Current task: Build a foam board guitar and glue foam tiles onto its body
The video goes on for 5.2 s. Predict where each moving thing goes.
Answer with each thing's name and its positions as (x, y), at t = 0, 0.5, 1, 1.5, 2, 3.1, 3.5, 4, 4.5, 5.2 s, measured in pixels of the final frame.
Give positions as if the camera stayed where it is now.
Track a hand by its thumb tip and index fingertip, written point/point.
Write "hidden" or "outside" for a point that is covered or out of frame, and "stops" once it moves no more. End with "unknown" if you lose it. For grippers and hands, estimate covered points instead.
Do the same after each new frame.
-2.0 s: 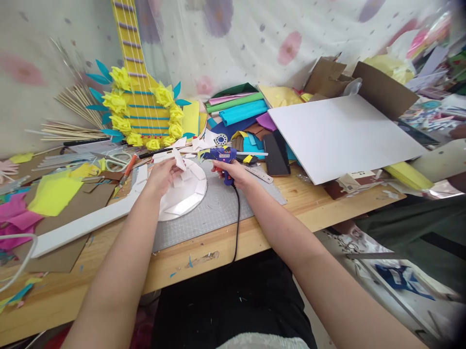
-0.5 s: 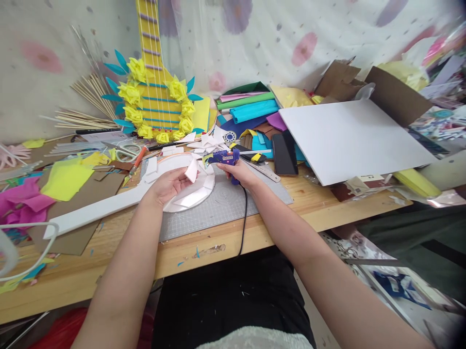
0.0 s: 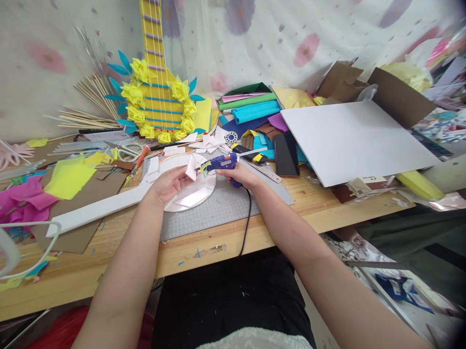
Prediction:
blue hot glue gun: (226, 163) (224, 166) (224, 164) (234, 155) stops
white foam tile: (191, 169) (190, 165) (191, 165) (194, 178) (197, 180) (198, 181) (198, 182) (198, 180) (197, 179) (196, 183)
left hand: (188, 168)/(194, 165) (186, 166)/(191, 162) (189, 168)/(191, 165) (198, 184)/(194, 170) (197, 187)/(199, 179) (194, 182)/(198, 176) (194, 182)/(197, 177) (200, 185)/(197, 179) (198, 184)/(194, 179) (192, 176)/(195, 173)
right hand: (214, 171)/(221, 172) (214, 175)/(218, 176) (213, 174)/(220, 176) (222, 159)/(227, 163) stops

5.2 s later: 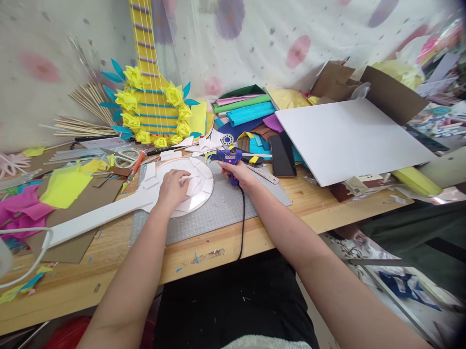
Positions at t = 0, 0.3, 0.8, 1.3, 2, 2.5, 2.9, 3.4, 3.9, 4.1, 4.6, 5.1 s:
blue hot glue gun: (230, 157) (230, 157) (233, 156) (241, 151) (242, 151) (234, 154) (221, 165) (217, 168) (221, 164) (220, 165) (219, 167) (224, 161)
white foam tile: hidden hidden hidden hidden (208, 145) (184, 145) (180, 170) (184, 170) (186, 174) (185, 174) (183, 174) (159, 187)
left hand: (189, 180)/(192, 177) (192, 183)/(196, 181) (190, 179)/(195, 179) (203, 155)/(200, 157) (207, 144)/(207, 142) (187, 144)/(185, 139) (177, 168)/(181, 165) (180, 170)/(185, 168) (183, 171)/(188, 170) (181, 171)/(187, 169) (179, 169)/(184, 168) (167, 192)/(170, 181)
right hand: (217, 162)/(222, 165) (217, 162)/(222, 166) (221, 158)/(225, 162) (233, 153)/(234, 157) (233, 152)/(234, 156) (222, 157)/(224, 162) (207, 173)/(213, 175) (205, 177)/(213, 179) (208, 171)/(219, 176) (208, 174)/(218, 178) (208, 175)/(213, 176) (214, 166)/(217, 169)

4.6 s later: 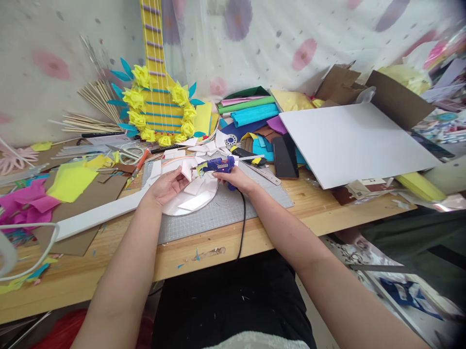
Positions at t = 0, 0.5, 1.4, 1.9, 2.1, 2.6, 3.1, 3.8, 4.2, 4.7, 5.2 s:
blue hot glue gun: (222, 166) (228, 160) (229, 159) (229, 159) (229, 159) (231, 158) (238, 155) (242, 153) (244, 153) (233, 155) (223, 163)
white foam tile: (186, 172) (163, 184) (174, 188) stops
white foam tile: hidden hidden hidden hidden hidden hidden hidden hidden (211, 147) (188, 153) (188, 164)
left hand: (183, 167)/(188, 167) (170, 189)/(173, 179) (179, 193)/(181, 183) (178, 191)/(181, 187) (179, 192)/(181, 188) (172, 183)/(173, 172) unknown
right hand: (211, 174)/(216, 174) (218, 165)/(220, 168) (218, 164)/(221, 167) (218, 164)/(222, 168) (218, 164)/(222, 168) (219, 163)/(223, 167) (228, 156)/(230, 160) (233, 155)/(234, 156) (233, 154)/(234, 156) (222, 159)/(223, 163) (213, 171)/(217, 176)

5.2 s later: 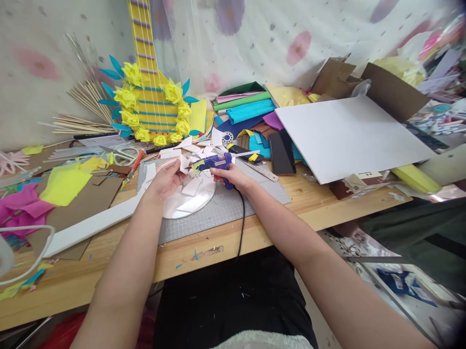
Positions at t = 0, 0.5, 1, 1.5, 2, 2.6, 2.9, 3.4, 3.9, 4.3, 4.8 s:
blue hot glue gun: (219, 162) (219, 164) (223, 158) (221, 161) (219, 164) (221, 162) (221, 162) (220, 165) (227, 154) stops
white foam tile: (183, 164) (185, 167) (187, 171) (184, 168) (181, 165) (186, 169) (185, 170) (184, 169) (154, 162) (150, 181) (154, 186)
left hand: (181, 159)/(185, 158) (183, 160)/(189, 159) (185, 165)/(192, 164) (181, 162)/(189, 160) (179, 160)/(185, 159) (183, 164)/(188, 162) (183, 165)/(189, 165) (183, 163)/(188, 161) (156, 158)/(157, 154) (163, 184)/(161, 175) (163, 188)/(162, 179)
right hand: (209, 170)/(214, 175) (209, 171)/(215, 175) (211, 164)/(219, 170) (209, 168)/(220, 174) (208, 173)/(216, 176) (210, 170)/(213, 174) (210, 169)/(214, 173) (208, 174)/(217, 178) (216, 161)/(220, 167) stops

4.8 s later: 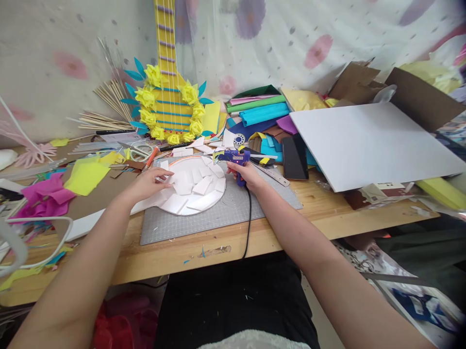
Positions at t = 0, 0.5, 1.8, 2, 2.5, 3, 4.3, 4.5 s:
blue hot glue gun: (237, 157) (237, 158) (238, 158) (238, 157) (237, 158) (238, 158) (253, 152) (253, 151)
white foam tile: hidden hidden hidden hidden hidden hidden (223, 154) (218, 144)
left hand: (175, 184)/(174, 176) (177, 187)/(176, 179) (189, 190)/(180, 185) (190, 191)/(181, 186) (186, 186)/(179, 179) (175, 188)/(169, 183) (222, 163)/(222, 155) (220, 148)/(218, 145)
right hand: (226, 162)/(229, 169) (225, 163)/(229, 168) (226, 162)/(229, 167) (225, 163)/(229, 167) (224, 163)/(229, 168) (225, 163)/(229, 167) (244, 148)/(244, 155) (243, 147)/(243, 154)

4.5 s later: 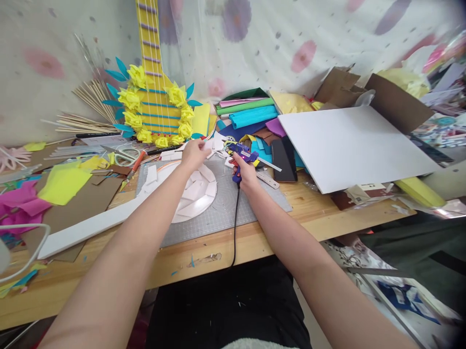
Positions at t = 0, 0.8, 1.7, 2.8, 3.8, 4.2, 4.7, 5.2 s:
blue hot glue gun: (242, 155) (218, 168) (221, 164) (216, 171) (220, 167) (221, 166) (220, 168) (229, 159)
white foam tile: (208, 147) (180, 173) (185, 179) (177, 169) (185, 173) (186, 178) (167, 164) (164, 164)
left hand: (209, 152)/(207, 148) (176, 168)/(182, 169) (183, 173)/(187, 175) (172, 166)/(176, 165) (181, 171)/(186, 170) (182, 173)/(188, 172) (160, 160)/(166, 160) (172, 169)/(169, 163)
right hand: (232, 151)/(232, 158) (207, 176)/(213, 181) (208, 170)/(219, 179) (206, 180)/(212, 184) (207, 174)/(218, 180) (208, 173)/(218, 180) (209, 176)/(215, 182) (219, 161)/(221, 169)

